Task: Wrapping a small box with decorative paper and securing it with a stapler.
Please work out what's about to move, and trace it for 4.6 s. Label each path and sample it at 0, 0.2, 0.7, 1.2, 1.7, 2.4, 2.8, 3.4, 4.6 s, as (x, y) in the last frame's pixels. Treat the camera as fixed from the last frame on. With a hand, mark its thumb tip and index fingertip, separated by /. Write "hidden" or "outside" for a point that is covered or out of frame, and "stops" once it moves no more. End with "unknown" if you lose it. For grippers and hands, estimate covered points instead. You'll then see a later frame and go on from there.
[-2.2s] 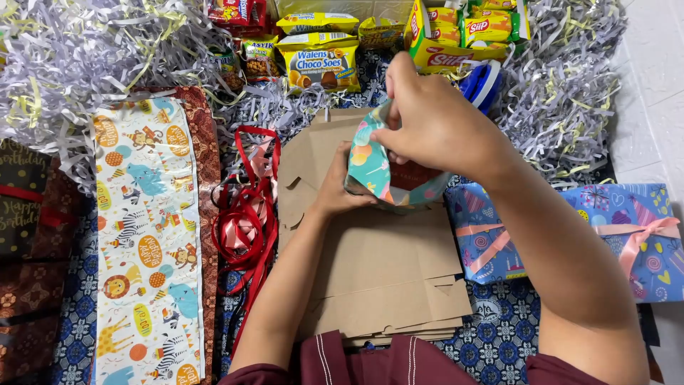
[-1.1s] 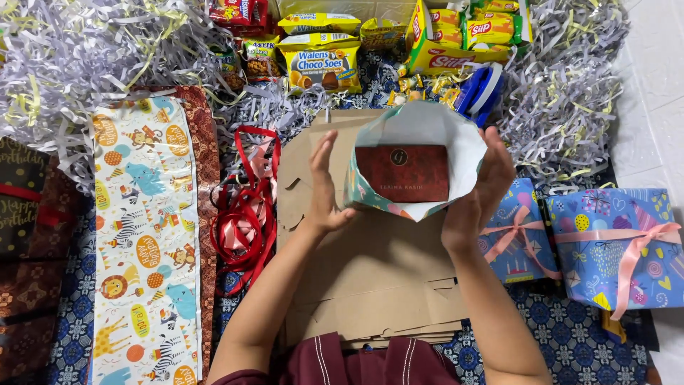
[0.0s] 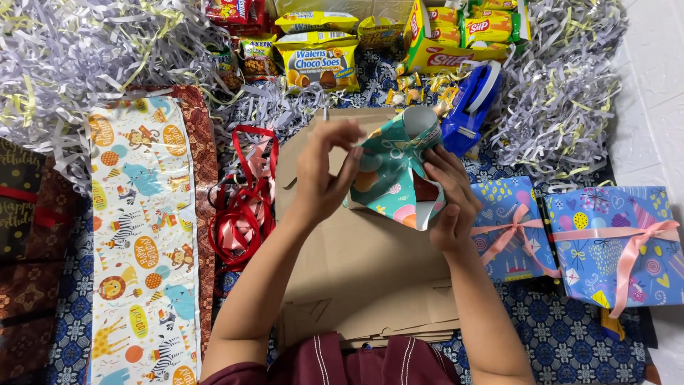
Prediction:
small box wrapped in teal patterned paper: (398, 171) (398, 172) (405, 172) (411, 167) (402, 163) (411, 166) (405, 169) (404, 171) (399, 154)
left hand: (355, 147)/(354, 120) (384, 140)/(392, 123) (393, 146)/(365, 136) (396, 200)/(405, 189) (395, 149)/(387, 110) (406, 127)/(412, 116) (406, 126)/(414, 109) (409, 128)/(419, 108) (415, 183)/(405, 167)
right hand: (459, 211)/(426, 163) (472, 201)/(433, 162) (465, 199)/(424, 170) (452, 200)/(418, 171) (443, 196)/(422, 156) (458, 180)/(470, 157) (425, 144)/(454, 132) (423, 152)/(425, 141) (419, 140)/(417, 128)

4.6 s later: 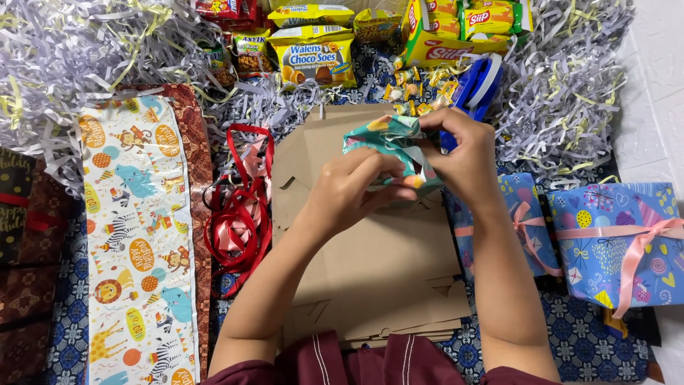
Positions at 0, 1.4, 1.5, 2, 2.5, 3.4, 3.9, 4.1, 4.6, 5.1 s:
small box wrapped in teal patterned paper: (395, 155) (398, 160) (397, 161) (399, 158) (400, 156) (415, 151) (420, 147) (413, 147) (404, 155) (403, 157)
left hand: (412, 186)/(401, 170) (391, 149)/(380, 148) (393, 147)/(379, 147) (400, 158)/(382, 150) (395, 155)/(379, 142) (422, 145)/(418, 147) (429, 142)/(419, 149) (439, 159)/(409, 128) (400, 145)/(387, 142) (393, 150)/(386, 150)
right hand: (417, 139)/(414, 127) (408, 158)/(416, 147) (410, 158)/(415, 142) (415, 146)/(412, 147) (428, 130)/(431, 119) (443, 155)/(445, 144) (420, 185)/(430, 172) (426, 167)/(443, 150) (430, 154)/(431, 158) (444, 169)/(427, 137)

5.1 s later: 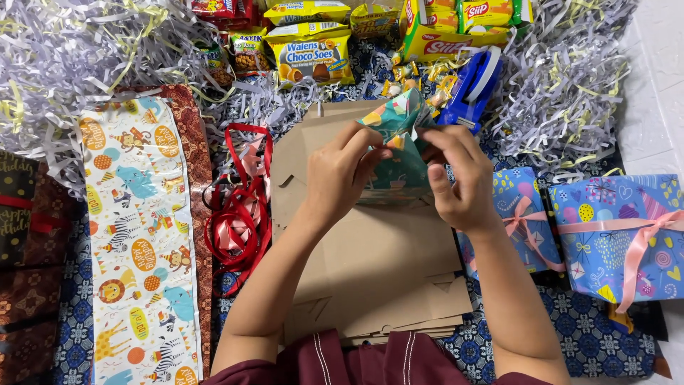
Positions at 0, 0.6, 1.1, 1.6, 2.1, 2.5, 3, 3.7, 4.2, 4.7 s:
small box wrapped in teal patterned paper: (398, 153) (396, 153) (397, 153) (393, 157) (395, 159) (390, 163) (394, 164) (384, 148) stops
left hand: (388, 146)/(381, 147) (385, 135)/(372, 133) (384, 137)/(374, 135) (387, 139)/(374, 136) (382, 149)/(388, 115) (375, 149)/(388, 138) (381, 209)/(391, 154) (376, 172)/(385, 161) (361, 169)/(371, 171) (370, 167)/(374, 175)
right hand: (438, 165)/(422, 133) (410, 143)/(424, 131) (413, 144)/(428, 140) (407, 135)/(434, 136) (410, 135)/(401, 127) (399, 151)/(395, 144) (390, 205)/(396, 165) (407, 167)/(389, 165) (399, 160)/(387, 163) (391, 164)/(381, 165)

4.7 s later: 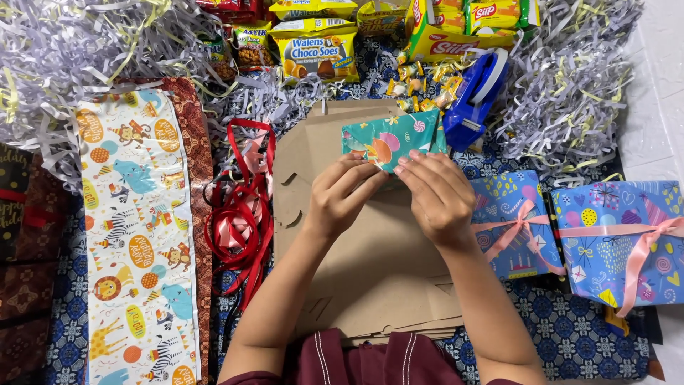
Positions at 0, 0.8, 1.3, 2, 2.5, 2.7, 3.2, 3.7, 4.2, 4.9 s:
small box wrapped in teal patterned paper: (393, 144) (394, 143) (393, 144) (395, 145) (397, 141) (395, 139) (378, 130) (373, 131) stops
left hand: (380, 168)/(384, 175) (378, 164)/(384, 168) (368, 172)/(370, 170) (351, 169)/(369, 167) (394, 170)/(410, 166) (397, 168)/(400, 172) (381, 165)/(384, 166) (383, 163)/(384, 164) (383, 165)/(383, 167) (376, 164)/(378, 169)
right hand: (403, 165)/(392, 166) (403, 178)/(392, 165) (403, 182)/(391, 169) (402, 182)/(393, 168) (416, 187)/(449, 192) (417, 181)/(446, 176) (402, 154)/(390, 154) (434, 145)/(402, 123) (416, 145)/(372, 118) (380, 137)/(334, 127)

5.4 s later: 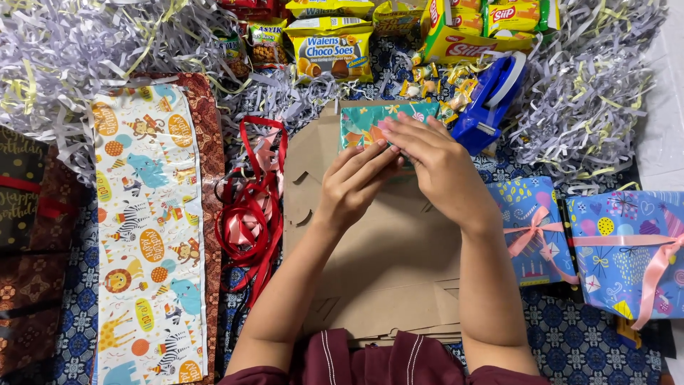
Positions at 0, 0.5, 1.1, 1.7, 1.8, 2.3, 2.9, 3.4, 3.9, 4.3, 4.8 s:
left hand: (398, 164)/(397, 168) (395, 163)/(392, 170) (389, 155)/(395, 150) (393, 160)/(395, 148) (390, 156)/(393, 146) (387, 149)/(394, 147) stops
right hand: (401, 148)/(381, 134) (396, 158)/(383, 137) (402, 153)/(404, 137) (398, 149)/(401, 143) (398, 149)/(399, 143) (483, 117)/(484, 106) (489, 123)/(491, 122) (490, 119)/(492, 116) (476, 138)/(478, 138) (468, 154)/(462, 151) (418, 176)/(424, 143)

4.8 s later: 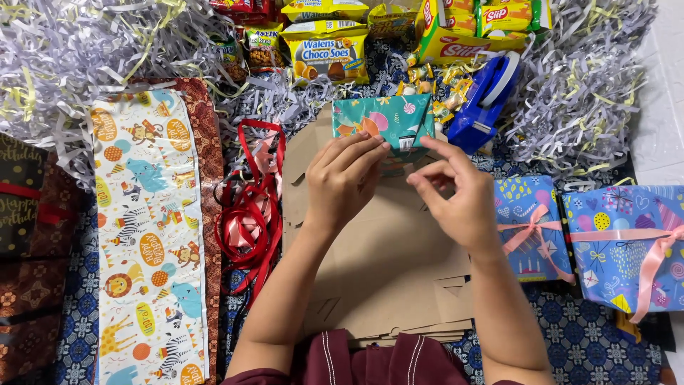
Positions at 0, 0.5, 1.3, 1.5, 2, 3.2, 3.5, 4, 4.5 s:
small box wrapped in teal patterned paper: (385, 128) (385, 129) (385, 130) (383, 131) (380, 134) (397, 158) (396, 161) (392, 153) (387, 153)
left hand: (382, 149)/(387, 147) (381, 146)/(387, 149) (381, 148)/(387, 148) (380, 147)/(384, 147) (320, 143)/(316, 112) (362, 163)/(369, 145) (384, 190)/(350, 111) (372, 176)/(340, 120) (377, 188)/(353, 145)
right hand: (414, 174)/(420, 141) (402, 157)/(405, 159) (386, 164)/(429, 169) (390, 178)/(429, 151) (430, 149)/(422, 130) (402, 204)/(424, 176) (439, 204)/(441, 184) (456, 131)/(458, 131) (433, 133)/(449, 128)

